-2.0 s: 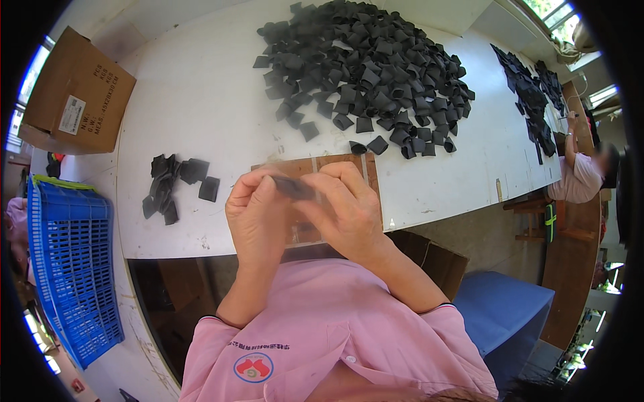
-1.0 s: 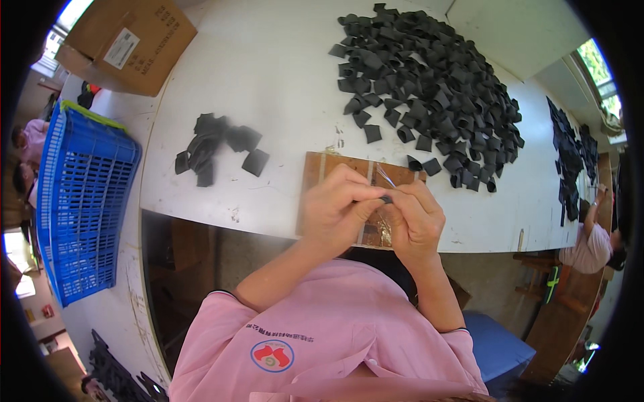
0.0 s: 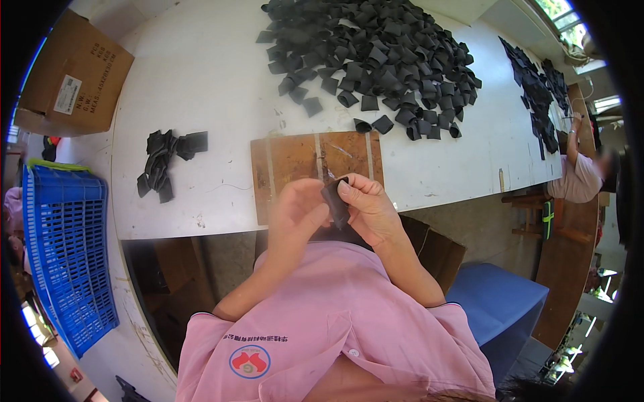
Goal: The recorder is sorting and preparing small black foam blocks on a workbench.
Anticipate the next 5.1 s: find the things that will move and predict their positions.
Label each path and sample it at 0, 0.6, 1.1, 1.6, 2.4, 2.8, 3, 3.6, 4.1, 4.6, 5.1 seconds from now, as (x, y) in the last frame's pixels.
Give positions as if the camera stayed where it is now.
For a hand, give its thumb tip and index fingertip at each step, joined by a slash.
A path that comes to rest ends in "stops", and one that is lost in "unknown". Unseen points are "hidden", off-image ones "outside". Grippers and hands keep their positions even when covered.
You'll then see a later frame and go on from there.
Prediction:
small black foam sleeve: (335, 201) (327, 192) (314, 195) (307, 161) (295, 160) (299, 162) (302, 163) (301, 160) (302, 164) (381, 58) hidden
small black foam sleeve: (198, 142) (198, 142) (198, 142) (198, 142) (198, 142) (198, 142) (198, 142) (198, 142) (198, 142) (196, 142) (215, 142)
left hand: (323, 205)/(321, 191) (320, 196)/(319, 196) (302, 190)/(301, 184) (285, 159)/(296, 146) (268, 157)/(272, 154) (268, 161)/(272, 160) (272, 160)/(276, 160) (298, 170)/(294, 158) (306, 168)/(303, 160) (217, 141)/(208, 140) (225, 154)/(223, 146)
right hand: (342, 182)/(338, 188) (330, 199)/(331, 190) (322, 187)/(322, 191) (319, 139)/(322, 164) (304, 176)/(318, 150) (316, 172)/(319, 154) (321, 177)/(329, 155) (314, 172)/(317, 159) (315, 171)/(319, 157) (379, 96)/(366, 104) (311, 213)/(311, 209)

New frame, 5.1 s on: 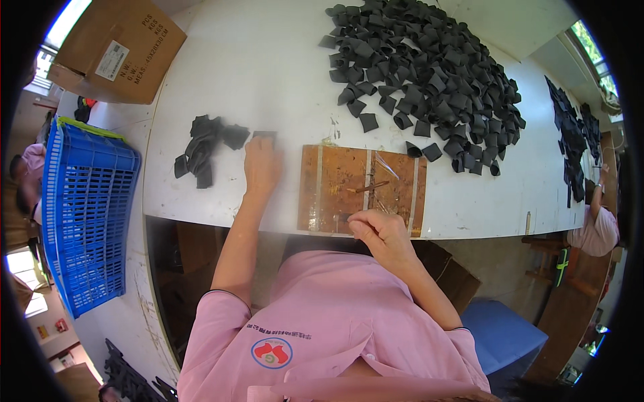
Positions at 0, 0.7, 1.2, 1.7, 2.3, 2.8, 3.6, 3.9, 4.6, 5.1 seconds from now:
small black foam sleeve: (265, 139) (369, 210) (371, 211) (383, 198) (380, 209) (373, 188) (365, 178) (367, 187) (370, 182) hidden
left hand: (272, 152)/(272, 144) (345, 194)/(342, 188) (361, 209)/(359, 209) (367, 202)/(364, 196) (353, 191)/(366, 175) (349, 175)/(353, 167) (331, 167)/(337, 167) (341, 177)/(346, 178) (371, 189)/(373, 175) (246, 143)/(240, 140)
right hand: (355, 228)/(354, 224) (363, 226)/(374, 226) (367, 226)/(380, 224) (387, 204)/(391, 196) (391, 177)/(385, 199) (379, 173)/(376, 191) (377, 191)/(386, 183) (377, 193)/(386, 186) (379, 187)/(385, 178) (432, 159)/(418, 159)

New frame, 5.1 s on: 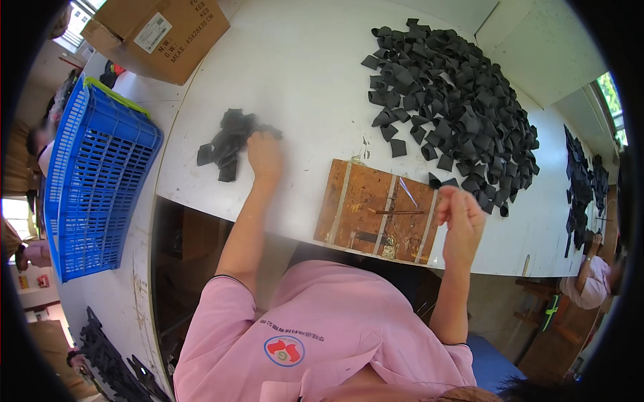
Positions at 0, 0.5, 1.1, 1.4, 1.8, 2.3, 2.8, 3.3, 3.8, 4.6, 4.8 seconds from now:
small black foam sleeve: (270, 134) (304, 143) (392, 229) (393, 231) (393, 234) (405, 222) (406, 234) (411, 212) (409, 203) (410, 203) (436, 208)
left hand: (276, 142)/(270, 139) (305, 151)/(305, 148) (369, 214)/(373, 214) (379, 218)/(377, 223) (380, 223)/(377, 226) (380, 221)/(380, 219) (379, 218)/(382, 206) (386, 200)/(387, 184) (373, 185)/(378, 188) (389, 202)/(393, 197) (378, 208)/(371, 177)
right hand: (456, 193)/(443, 190) (376, 244)/(376, 241) (380, 238)/(393, 241) (392, 242)/(397, 239) (389, 247)/(399, 240) (395, 234)/(399, 229) (412, 218)/(403, 232) (411, 198)/(403, 210) (403, 212)/(417, 203) (402, 208)/(409, 209) (426, 216)/(430, 220)

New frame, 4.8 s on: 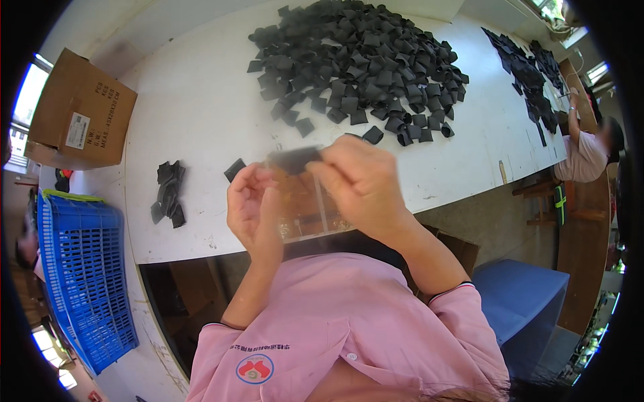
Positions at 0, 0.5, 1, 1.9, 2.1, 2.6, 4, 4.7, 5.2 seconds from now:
small black foam sleeve: (296, 160) (318, 187) (316, 195) hidden hidden hidden hidden hidden hidden
small black foam sleeve: (235, 171) (235, 171) (235, 171) (305, 213) (321, 222) (311, 207) (295, 177) (282, 170) (284, 174)
left hand: (275, 188)/(258, 165) (309, 204)/(305, 200) (312, 210)/(310, 212) (297, 214)/(295, 203) (307, 217)/(309, 217) (306, 212)/(304, 213) (290, 172)/(285, 153) (248, 171)/(258, 169) (284, 179)/(286, 178)
right hand: (318, 173)/(325, 174) (327, 195)/(328, 208) (333, 198)/(331, 189) (314, 203)/(313, 206) (324, 214)/(324, 216) (318, 212)/(326, 203) (306, 181)/(319, 156) (305, 179)/(306, 164) (310, 184)/(309, 171)

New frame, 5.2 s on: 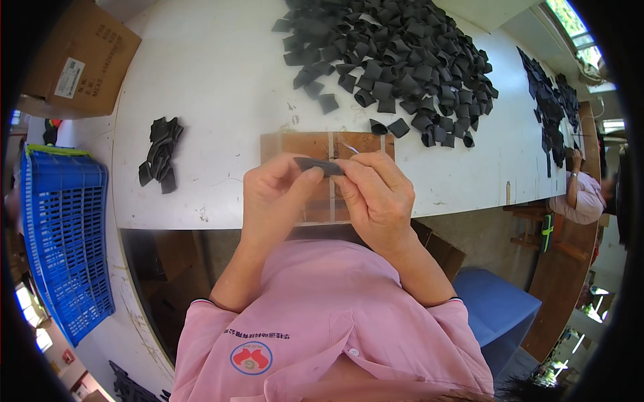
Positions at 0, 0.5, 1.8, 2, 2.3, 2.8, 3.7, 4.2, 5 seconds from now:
small black foam sleeve: (319, 167) (376, 147) hidden hidden hidden hidden hidden hidden hidden
bunch of black foam sleeves: (162, 149) (162, 149) (271, 160) stops
small black foam sleeve: hidden hidden hidden (237, 118) (293, 185) (327, 196) (333, 204) (334, 178) (324, 173)
left hand: (313, 169)/(314, 167) (248, 150)/(245, 143) (249, 133)/(247, 135) (229, 127)/(229, 128) (273, 193)/(274, 190) (316, 202)/(315, 200) (320, 198)/(319, 184) (312, 169)/(318, 154) (296, 169)/(300, 171)
right hand: (341, 179)/(345, 166) (382, 145)/(377, 140) (347, 213)/(346, 212) (334, 220)/(334, 216) (319, 197)/(301, 200) (339, 209)/(342, 202) (346, 194)/(344, 205) (341, 157)/(339, 174) (345, 179)/(348, 168)

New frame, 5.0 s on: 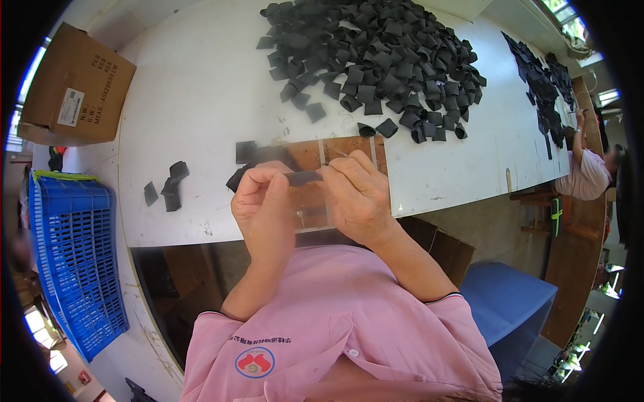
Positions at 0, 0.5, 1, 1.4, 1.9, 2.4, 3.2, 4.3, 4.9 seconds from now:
small black foam sleeve: (303, 178) (402, 20) hidden hidden hidden hidden hidden hidden hidden
small black foam sleeve: (179, 170) (179, 170) (243, 173) (317, 204) (319, 196) (323, 198) (315, 202) (303, 179) (308, 180)
left hand: (275, 176)/(280, 178) (204, 166)/(194, 157) (238, 187)/(240, 181) (290, 204)/(294, 194) (315, 204)/(314, 204) (313, 202)/(311, 201) (299, 194)/(296, 185) (279, 172)/(287, 158) (292, 173)/(293, 155)
right hand: (326, 181)/(326, 170) (386, 107)/(372, 114) (303, 204)/(300, 208) (326, 194)/(315, 199) (319, 207)/(327, 195) (332, 195)/(337, 192) (330, 188)/(325, 202) (317, 160)/(322, 180) (310, 164)/(312, 176)

